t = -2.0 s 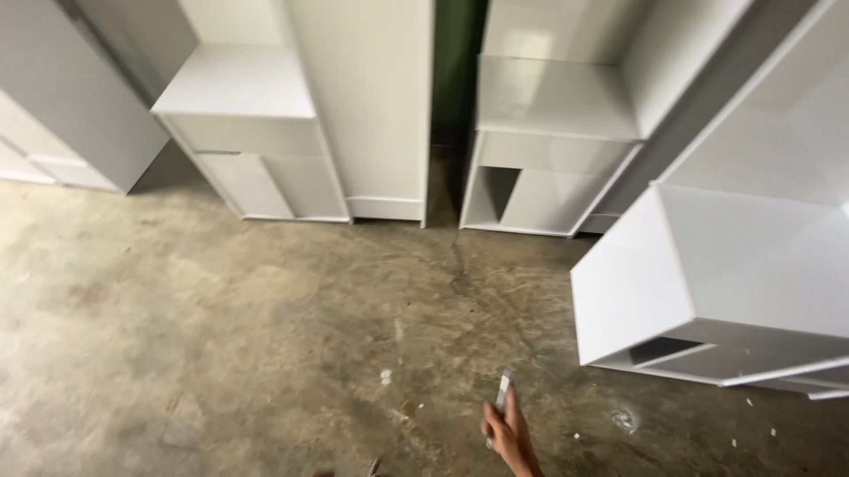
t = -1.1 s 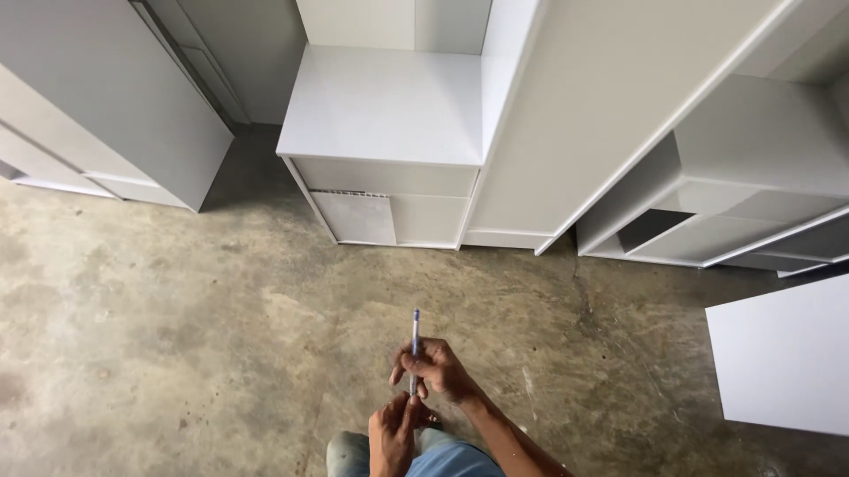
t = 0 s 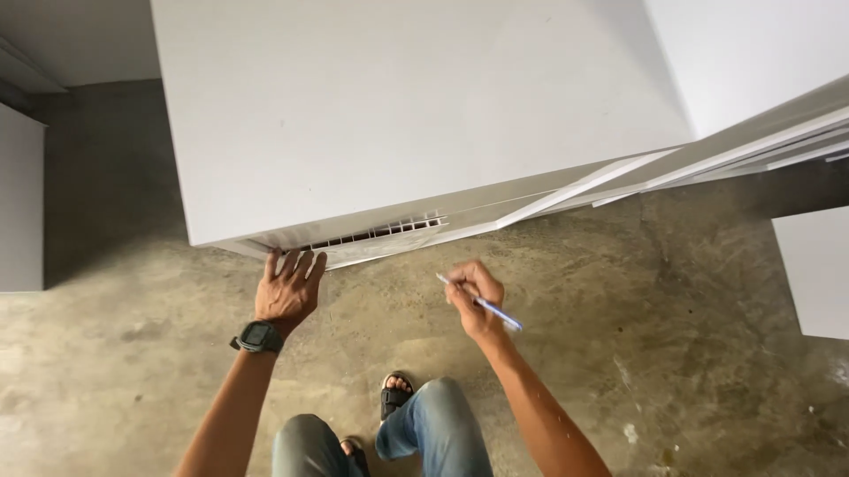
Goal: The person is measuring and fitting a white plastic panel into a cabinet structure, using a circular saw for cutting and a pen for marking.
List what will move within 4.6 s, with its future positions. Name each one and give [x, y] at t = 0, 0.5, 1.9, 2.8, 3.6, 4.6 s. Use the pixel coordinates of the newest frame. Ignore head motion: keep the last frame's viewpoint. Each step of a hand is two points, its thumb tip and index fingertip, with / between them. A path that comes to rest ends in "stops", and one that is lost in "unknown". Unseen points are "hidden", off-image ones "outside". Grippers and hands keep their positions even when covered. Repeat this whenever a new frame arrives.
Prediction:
blue and white pen: [482, 302] [443, 260] [438, 249] [437, 251] [435, 249] [444, 237]
white hollow plastic panel: [371, 245] [350, 276] [355, 259] [355, 254] [355, 250] [359, 245]
left hand: [310, 271]/[317, 249] [298, 261]/[304, 257] [294, 244]/[301, 244] [288, 241]/[297, 240] [281, 238]/[294, 235] [288, 232]/[298, 231]
right hand: [453, 278]/[452, 281] [418, 246]/[417, 249] [420, 232]/[423, 241] [421, 231]/[421, 240] [421, 231]/[423, 239] [427, 218]/[428, 230]

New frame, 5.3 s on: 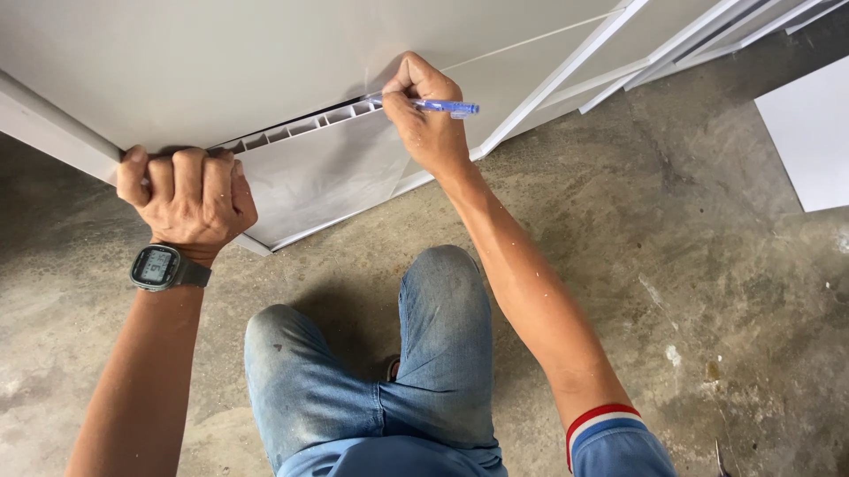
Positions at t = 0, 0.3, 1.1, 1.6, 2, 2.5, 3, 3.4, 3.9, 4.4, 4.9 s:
blue and white pen: [427, 105] [424, 108] [423, 102] [426, 100] [425, 98] [422, 98] [433, 174] [431, 206] [443, 256] [450, 262] [449, 262]
white hollow plastic panel: [318, 175] [314, 173] [315, 172] [315, 167] [313, 167] [314, 170] [299, 236] [309, 276] [316, 295] [321, 285] [317, 279]
left hand: [214, 168]/[223, 164] [213, 163]/[219, 160] [216, 157]/[222, 156] [214, 158]/[220, 154] [208, 159]/[215, 154] [206, 166]/[215, 166] [247, 259]/[220, 252] [274, 320]/[258, 302] [307, 367]/[288, 355] [309, 374]/[298, 358] [308, 369]/[295, 355]
right hand: [393, 93]/[403, 105] [389, 93]/[398, 106] [388, 90]/[395, 102] [391, 87]/[398, 99] [389, 87]/[396, 100] [388, 88]/[398, 102] [391, 179]/[398, 189] [393, 231]/[409, 239] [413, 280]/[429, 290] stops

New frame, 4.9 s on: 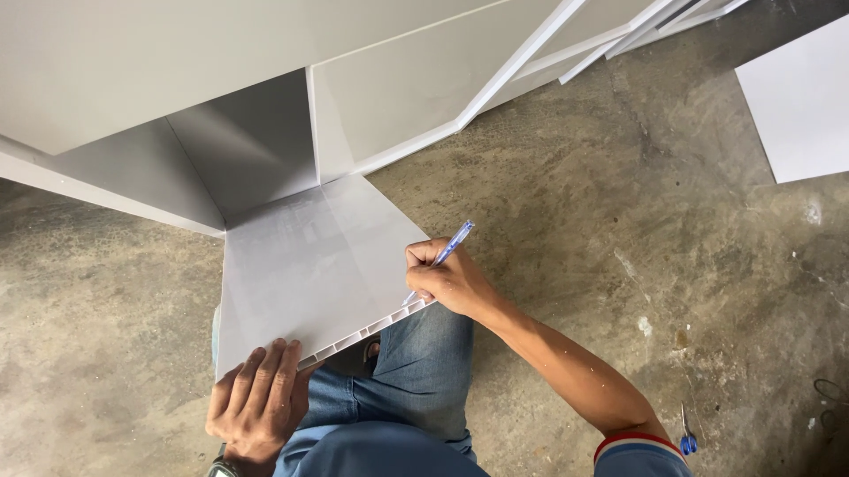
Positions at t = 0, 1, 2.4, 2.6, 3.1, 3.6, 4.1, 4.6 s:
blue and white pen: [443, 256] [441, 250] [457, 231] [448, 225] [462, 213] [477, 217] [476, 226] [459, 238]
white hollow plastic panel: [316, 272] [313, 264] [337, 275] [343, 272] [359, 272] [367, 274] [368, 279] [357, 277]
left hand: [306, 357]/[295, 344] [308, 353]/[296, 338] [286, 383]/[225, 343] [191, 355]/[246, 303] [276, 308]/[293, 304] [274, 305]/[290, 301] [270, 312]/[286, 309] [277, 324]/[288, 306]
right hand: [412, 275]/[427, 287] [412, 269]/[428, 280] [427, 242]/[436, 238] [419, 245]/[432, 242] [435, 234]/[440, 240] [452, 239]/[456, 244] [451, 244]/[456, 247] [441, 249]/[446, 249]

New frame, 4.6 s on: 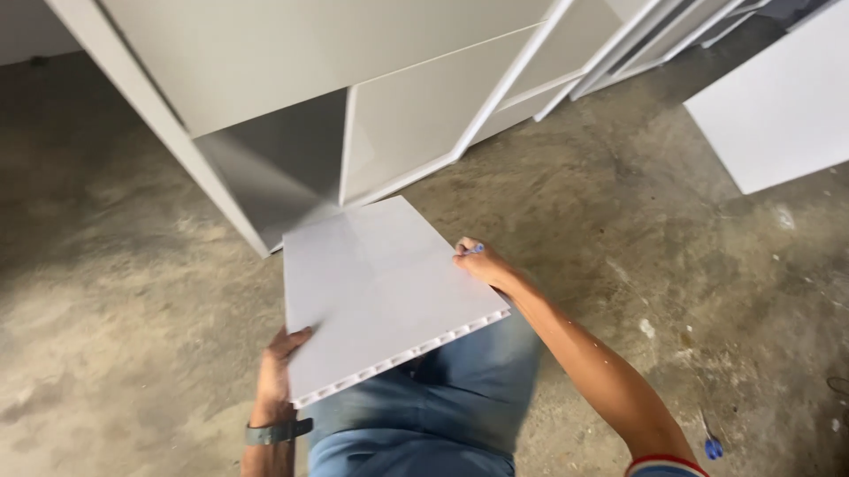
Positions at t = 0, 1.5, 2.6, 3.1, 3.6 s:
blue and white pen: [472, 250] [431, 221] hidden [329, 142] [330, 148]
white hollow plastic panel: [377, 289] [345, 244] hidden hidden [338, 267]
left hand: [305, 332]/[314, 317] [306, 312]/[301, 305] unknown
right hand: [456, 261]/[460, 261] [411, 221]/[418, 221] [310, 138]/[311, 142] [315, 137]/[318, 141] [313, 143]/[316, 147]

